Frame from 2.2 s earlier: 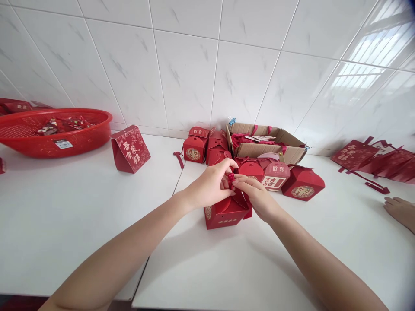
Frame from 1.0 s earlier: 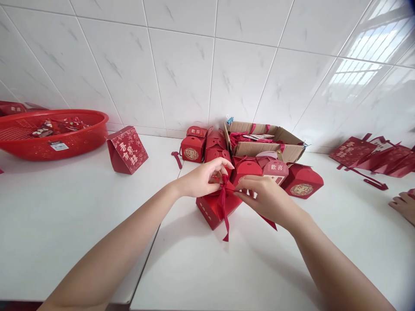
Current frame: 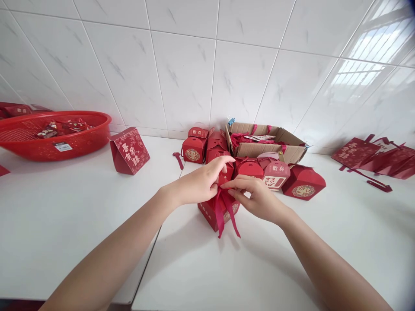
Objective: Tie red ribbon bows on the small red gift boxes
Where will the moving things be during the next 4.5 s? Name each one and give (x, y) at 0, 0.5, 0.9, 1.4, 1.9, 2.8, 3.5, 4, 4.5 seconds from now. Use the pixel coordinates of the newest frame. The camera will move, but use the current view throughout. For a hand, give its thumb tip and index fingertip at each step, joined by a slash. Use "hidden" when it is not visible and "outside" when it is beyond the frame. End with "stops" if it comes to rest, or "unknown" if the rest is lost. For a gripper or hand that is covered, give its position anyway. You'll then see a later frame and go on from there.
left hand: (216, 186)/(235, 164) (210, 180)/(228, 166) (206, 185)/(220, 175) (207, 190)/(221, 190) (220, 186)/(220, 180) (216, 199)/(221, 183) (232, 189)/(225, 187) (232, 189)/(225, 190) (229, 193)/(222, 195)
right hand: (232, 190)/(219, 190) (234, 195)/(219, 184) (235, 189)/(224, 180) (235, 178)/(232, 177) (236, 179)/(231, 177) (236, 178)/(231, 177) (236, 179)/(230, 178) (239, 179)/(232, 177) (240, 174)/(236, 175)

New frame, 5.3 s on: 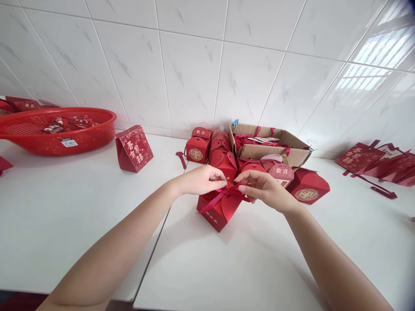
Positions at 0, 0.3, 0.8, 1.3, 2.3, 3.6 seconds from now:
left hand: (230, 185)/(227, 188) (227, 191)/(227, 192) (227, 187)/(228, 186) (226, 185)/(223, 180) (227, 175)/(224, 179) (231, 186)/(228, 189)
right hand: (239, 187)/(236, 183) (246, 180)/(246, 176) (228, 187)/(240, 189) (228, 190)/(246, 192) (244, 175)/(247, 182) (245, 192)/(255, 202)

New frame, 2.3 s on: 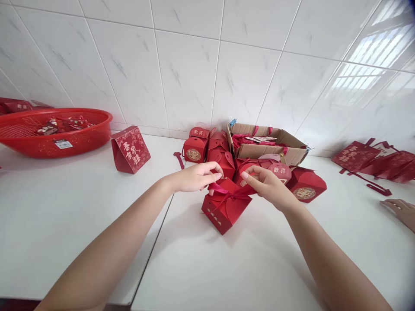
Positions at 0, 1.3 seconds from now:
left hand: (225, 176)/(222, 180) (229, 186)/(226, 189)
right hand: (241, 175)/(245, 182) (243, 192)/(253, 201)

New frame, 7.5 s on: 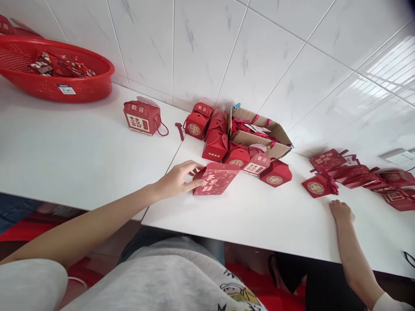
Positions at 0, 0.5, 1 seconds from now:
red double-happiness box with cord handle: (143, 117) (144, 117) (152, 117)
left hand: (200, 177)/(202, 169) (155, 123)/(124, 100) (161, 124)/(136, 100)

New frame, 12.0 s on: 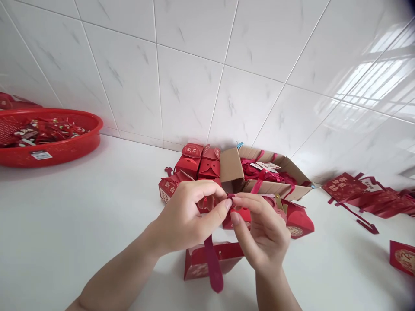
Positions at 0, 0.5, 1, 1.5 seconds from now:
dark red handle strap: (211, 252) (213, 256) (220, 267) (224, 260)
left hand: (230, 203)/(227, 217) (230, 208)/(230, 218) (242, 216)/(241, 221) (244, 216)/(243, 224)
right hand: (234, 216)/(236, 202) (241, 209)/(239, 201) (245, 214)/(245, 209) (250, 213)/(247, 215)

